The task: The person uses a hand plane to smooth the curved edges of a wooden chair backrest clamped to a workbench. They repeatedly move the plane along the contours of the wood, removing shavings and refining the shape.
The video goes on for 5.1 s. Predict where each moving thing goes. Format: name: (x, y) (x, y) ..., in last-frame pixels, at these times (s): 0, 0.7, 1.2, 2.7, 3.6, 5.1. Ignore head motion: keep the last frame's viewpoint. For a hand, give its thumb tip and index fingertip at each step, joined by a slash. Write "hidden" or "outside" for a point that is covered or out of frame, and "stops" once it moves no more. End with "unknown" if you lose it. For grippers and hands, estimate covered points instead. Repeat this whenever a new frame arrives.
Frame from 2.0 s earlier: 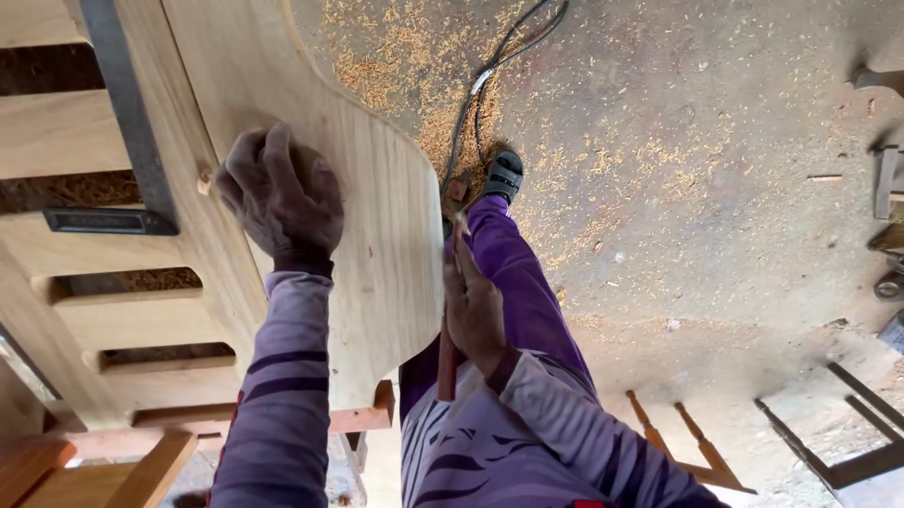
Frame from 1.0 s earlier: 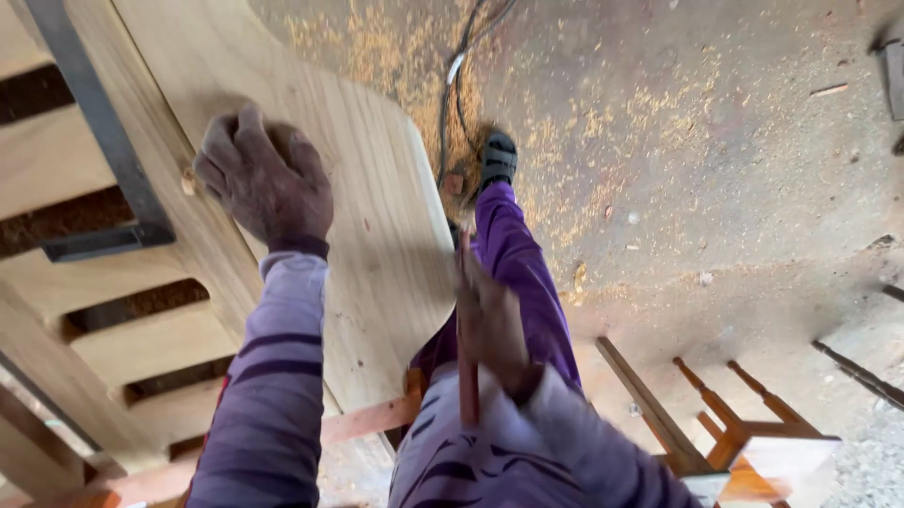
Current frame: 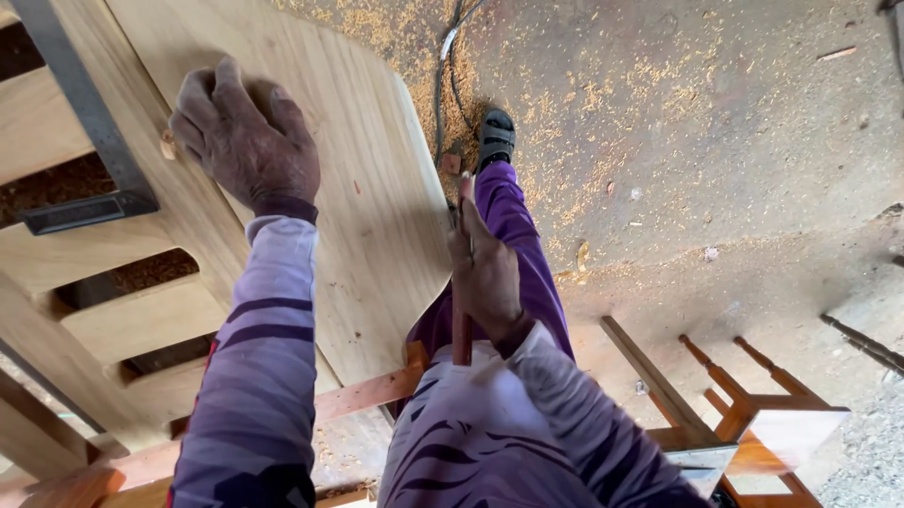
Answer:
reddish-brown sanding stick: (463, 271) (452, 273) (443, 254) (457, 315) (470, 325) (447, 302)
left hand: (278, 105)/(234, 70) (272, 106)/(230, 70) (272, 95)/(229, 61) (270, 98)/(232, 65) (446, 208)/(411, 166) (365, 213)/(351, 192)
right hand: (453, 242)/(465, 196) (440, 221)/(445, 184) (433, 211)/(447, 159) (449, 275)/(460, 226) (460, 291)/(467, 251) (427, 292)/(459, 243)

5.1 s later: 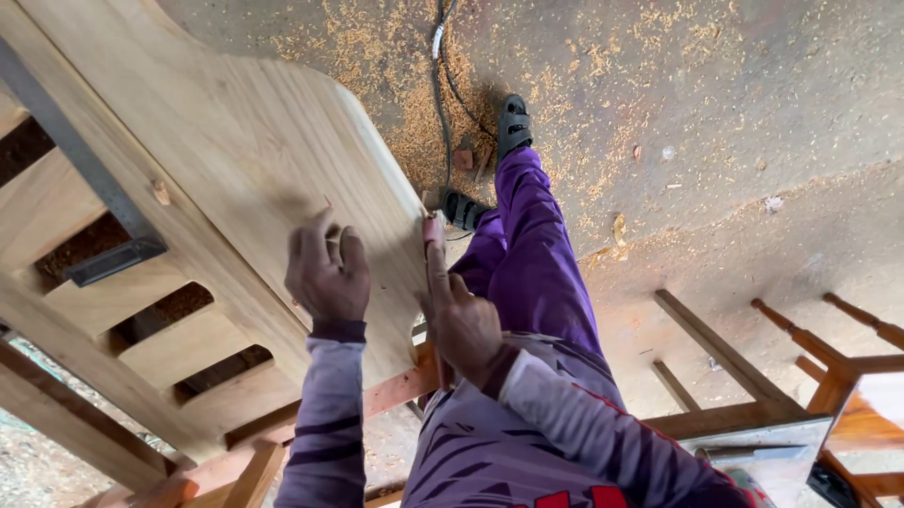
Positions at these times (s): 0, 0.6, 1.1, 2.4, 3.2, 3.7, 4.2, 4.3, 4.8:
reddish-brown sanding stick: (439, 301) (434, 290) (432, 265) (457, 301) (444, 277) (437, 229) (430, 208) (425, 209) (443, 256)
left hand: (344, 228)/(329, 211) (336, 232)/(297, 208) (332, 236)/(296, 213) (326, 233)/(295, 209) stops
right hand: (420, 293)/(441, 240) (416, 291)/(439, 238) (428, 278)/(441, 223) (445, 275)/(448, 230) (430, 240)/(430, 204) (419, 204)/(421, 168) (411, 171)/(415, 154) (409, 174)/(414, 150) (428, 231)/(434, 187)

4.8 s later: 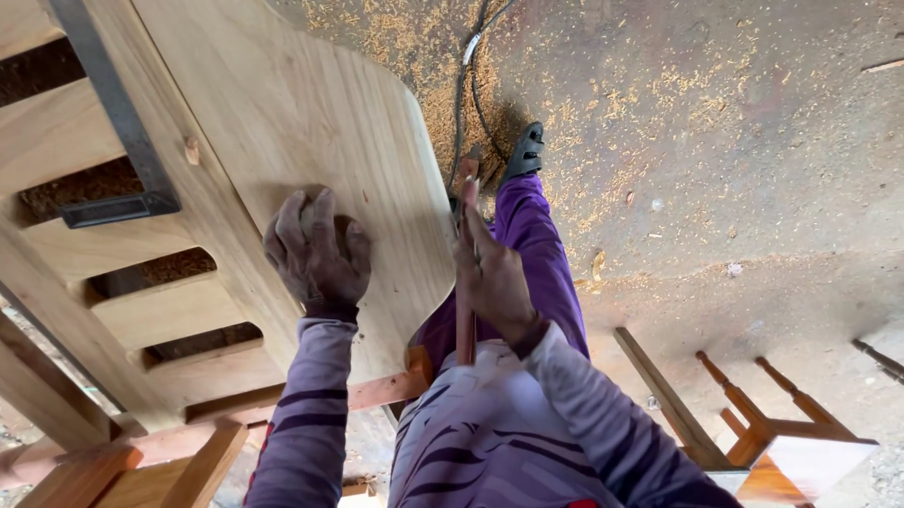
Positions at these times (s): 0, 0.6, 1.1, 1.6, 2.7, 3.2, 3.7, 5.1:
reddish-brown sanding stick: (466, 272) (461, 297) (457, 315) (441, 251) (464, 233) (476, 259) (495, 247) (476, 240)
left hand: (357, 223)/(329, 194) (356, 223)/(331, 194) (356, 224)/(329, 195) (357, 223)/(332, 196) (358, 230)/(337, 207) (363, 213)/(332, 189) (355, 208)/(327, 188) (280, 111)/(236, 86)
right hand: (458, 245)/(471, 203) (452, 269)/(461, 230) (445, 289)/(469, 231) (431, 233)/(465, 176) (450, 204)/(450, 172) (457, 215)/(453, 173) (468, 209)/(451, 196) (462, 208)/(445, 194)

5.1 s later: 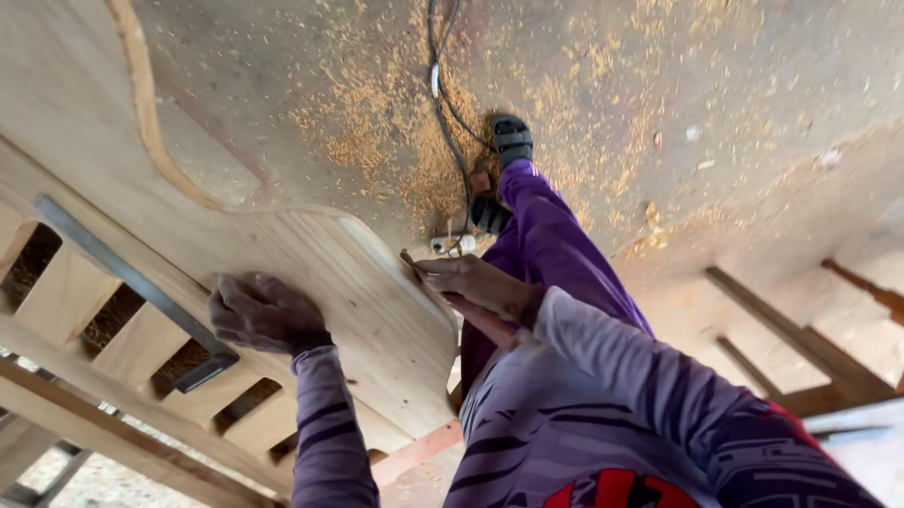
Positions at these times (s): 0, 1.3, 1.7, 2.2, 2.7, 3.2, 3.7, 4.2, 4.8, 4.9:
reddish-brown sanding stick: (458, 301) (416, 273) (410, 279) (403, 230) (370, 250) (359, 249) (332, 227) (357, 232) (317, 225) (320, 207)
left hand: (260, 279)/(224, 278) (263, 265)/(228, 271) (253, 267)/(220, 274) (253, 267)/(220, 273) (253, 268)/(218, 274) (272, 271)/(229, 274) (265, 271)/(231, 275) (235, 284)/(207, 312) (246, 286)/(211, 311) (242, 283)/(205, 309)
right hand: (433, 282)/(419, 269) (392, 255)/(394, 230) (380, 249)/(381, 228) (365, 212)/(358, 211) (331, 229)/(332, 197) (321, 231)/(321, 203) (294, 217)/(280, 183) (310, 226)/(298, 195) (278, 221)/(272, 212) (290, 212)/(295, 210)

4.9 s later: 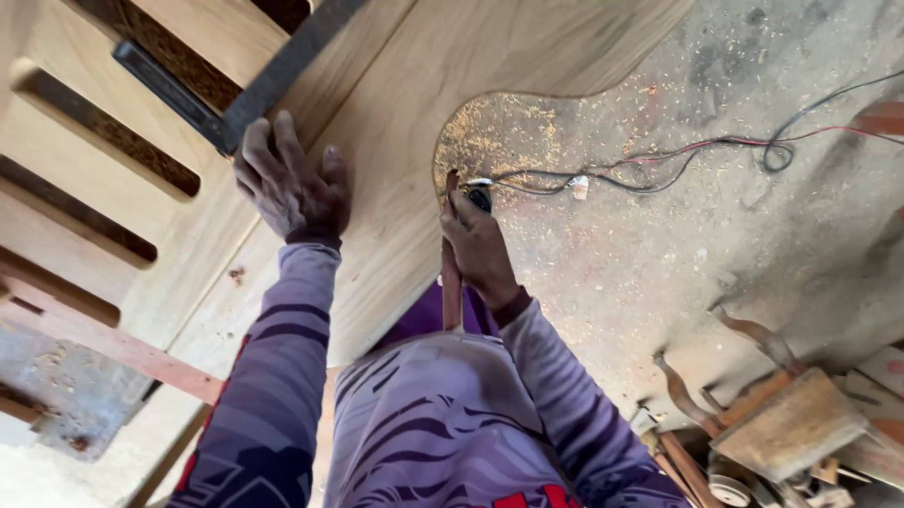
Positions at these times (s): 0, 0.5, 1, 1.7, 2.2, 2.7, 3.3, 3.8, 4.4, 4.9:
reddish-brown sanding stick: (452, 251) (451, 242) (440, 251) (427, 247) (421, 281) (434, 272) (433, 237) (424, 274) (428, 297) (436, 275)
right hand: (441, 223)/(435, 215) (439, 220)/(439, 204) (433, 217)/(447, 187) (413, 232)/(455, 194) (424, 245)/(447, 214) (432, 248)/(455, 216) (426, 211)/(462, 175) (430, 234)/(458, 196) (433, 259)/(461, 227) (436, 247)/(472, 219)

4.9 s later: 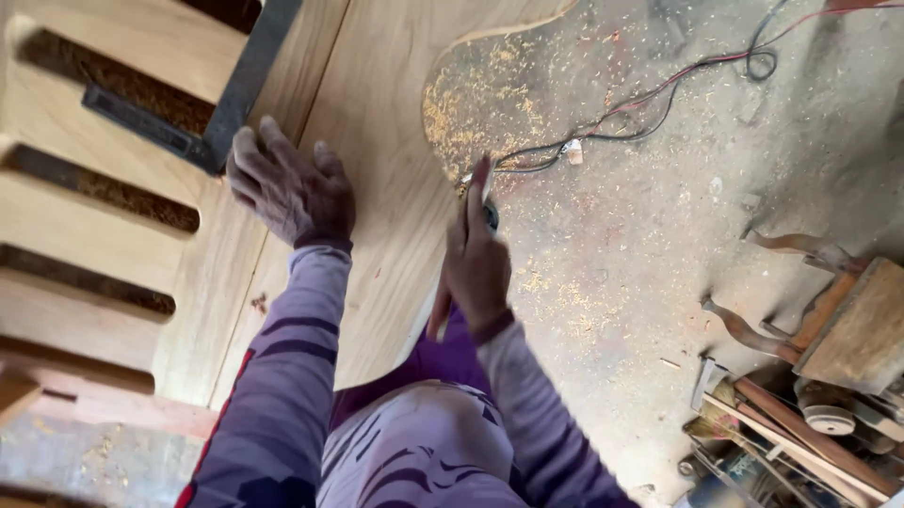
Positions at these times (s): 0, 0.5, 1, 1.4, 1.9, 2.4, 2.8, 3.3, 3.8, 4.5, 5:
reddish-brown sanding stick: (459, 248) (445, 276) (445, 284) (444, 278) (451, 275) (459, 260) (459, 299) (467, 245) (450, 244) (438, 186) (398, 213)
right hand: (451, 219)/(480, 180) (436, 243)/(467, 202) (440, 258)/(477, 220) (433, 250)/(480, 205) (450, 251)/(491, 212) (454, 247)/(490, 210) (469, 262)/(500, 233) (455, 238)/(504, 202) (445, 212)/(486, 168) (429, 166)/(468, 122) (396, 180)/(438, 144)

